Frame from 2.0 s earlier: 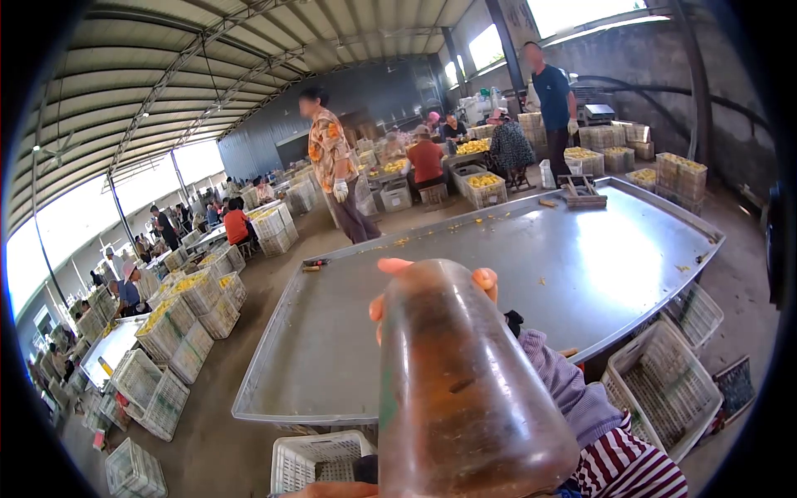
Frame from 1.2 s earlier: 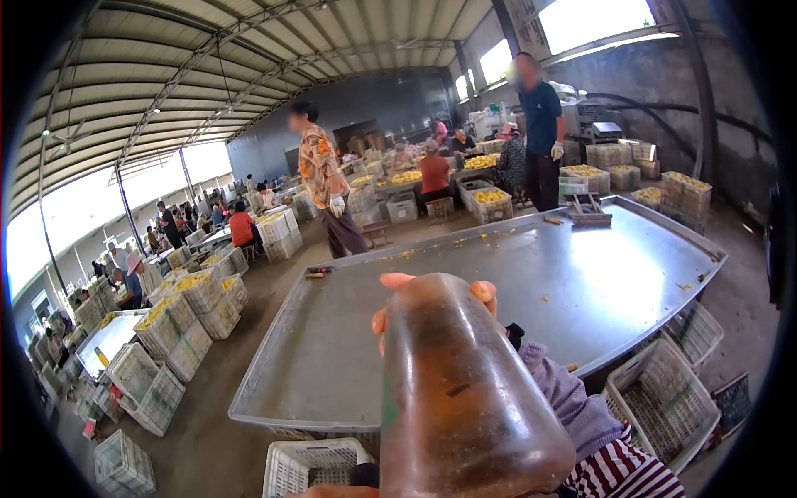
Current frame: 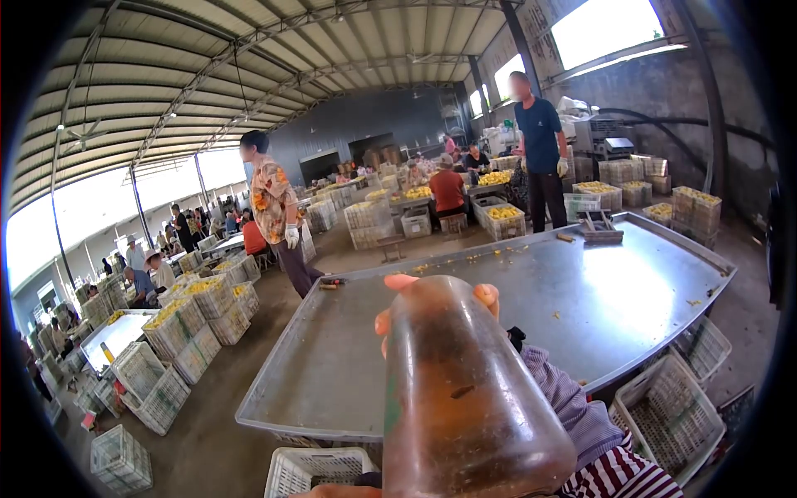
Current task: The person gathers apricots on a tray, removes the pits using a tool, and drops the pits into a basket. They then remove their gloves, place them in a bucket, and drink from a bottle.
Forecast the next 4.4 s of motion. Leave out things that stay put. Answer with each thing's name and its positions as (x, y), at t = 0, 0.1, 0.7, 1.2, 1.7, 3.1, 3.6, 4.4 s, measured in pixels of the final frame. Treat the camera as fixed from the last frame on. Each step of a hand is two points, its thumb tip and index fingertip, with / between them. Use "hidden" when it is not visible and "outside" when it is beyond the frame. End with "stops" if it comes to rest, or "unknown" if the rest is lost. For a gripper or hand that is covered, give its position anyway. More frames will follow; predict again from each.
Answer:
clear plastic bottle of tea: (463, 391) (464, 391) (463, 388) (468, 391) (459, 444) (427, 467) (442, 464) (424, 471)
light teal bottle cap: hidden hidden hidden hidden hidden (381, 439) (390, 452) (374, 460)
left hand: outside outside outside outside outside/(416, 497) (391, 439)/(370, 431) (407, 464)/(388, 434) (397, 470)/(363, 448)
right hand: (482, 283)/(386, 277) (483, 285)/(387, 280) (487, 281)/(384, 284) (490, 288)/(391, 289) (489, 376)/(438, 383) (456, 475)/(459, 443) (467, 477)/(478, 441) (455, 493)/(461, 449)

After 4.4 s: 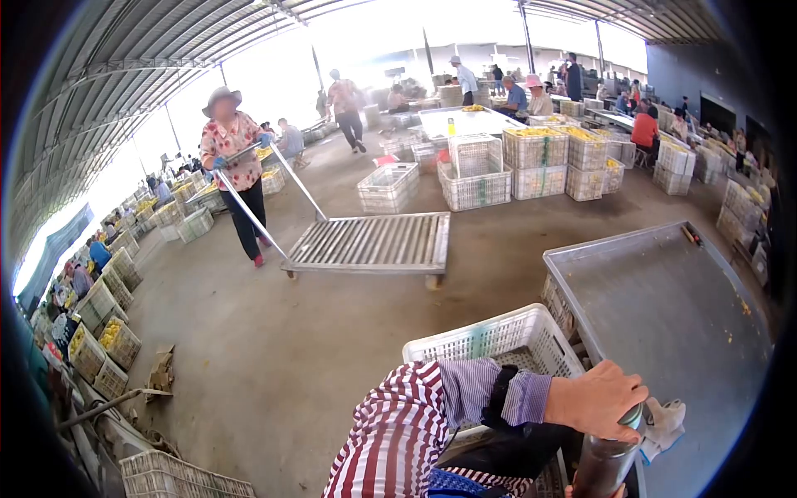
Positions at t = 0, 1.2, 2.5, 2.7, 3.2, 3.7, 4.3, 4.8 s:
clear plastic bottle of tea: (605, 458) (602, 481) (600, 473) (606, 469) (606, 468) (602, 467) (604, 472) (597, 473)
light teal bottle cap: (626, 415) (634, 438) (639, 431) (646, 424) (649, 428) (646, 427) (654, 437) (635, 437)
left hand: (621, 442)/(634, 397) (629, 461)/(656, 413) (631, 452)/(663, 418) (649, 437)/(660, 411) (636, 454)/(668, 417) (635, 443)/(666, 411) (634, 452)/(673, 423) (619, 454)/(658, 423)
right hand: (567, 489)/(621, 476) (576, 497)/(618, 484) outside/(608, 478) outside/(612, 478) outside/(612, 484) outside/(611, 485) stops

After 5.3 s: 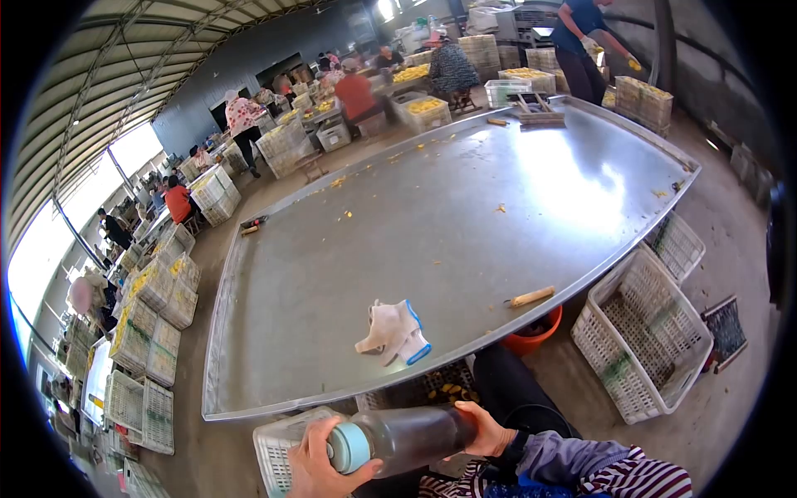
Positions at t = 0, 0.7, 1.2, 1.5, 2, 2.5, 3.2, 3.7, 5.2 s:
clear plastic bottle of tea: (408, 438) (233, 359) (247, 381) stops
light teal bottle cap: (347, 448) (194, 355) (214, 358) stops
left hand: (371, 465)/(331, 421) (210, 355)/(179, 339) (224, 361)/(202, 351) (238, 378)/(217, 359) (377, 450)/(372, 439) (383, 448)/(376, 440) (385, 445)/(379, 439) stops
right hand: (460, 404)/(432, 419) (479, 388)/(472, 388) (502, 376)/(498, 377) (493, 372)/(489, 379) (489, 378)/(487, 381) (494, 377)/(490, 380) stops

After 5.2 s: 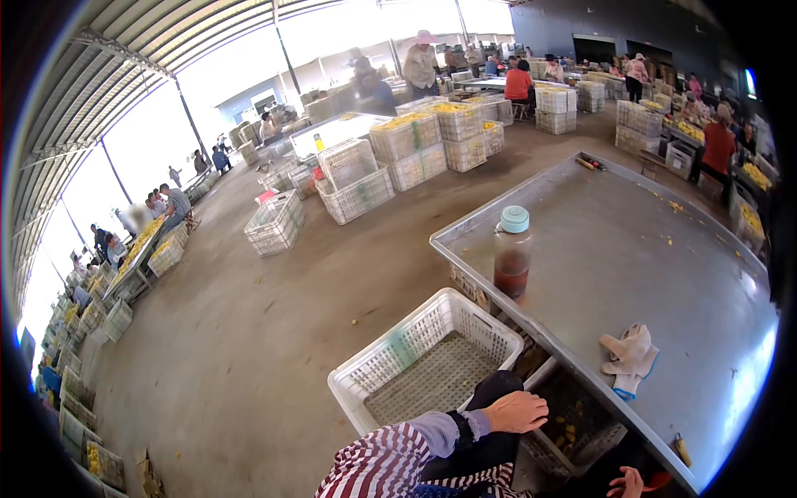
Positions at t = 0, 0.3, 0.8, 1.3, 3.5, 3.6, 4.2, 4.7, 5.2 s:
left hand: (543, 421)/(538, 415) (543, 422)/(539, 416) (544, 421)/(544, 414) outside unknown

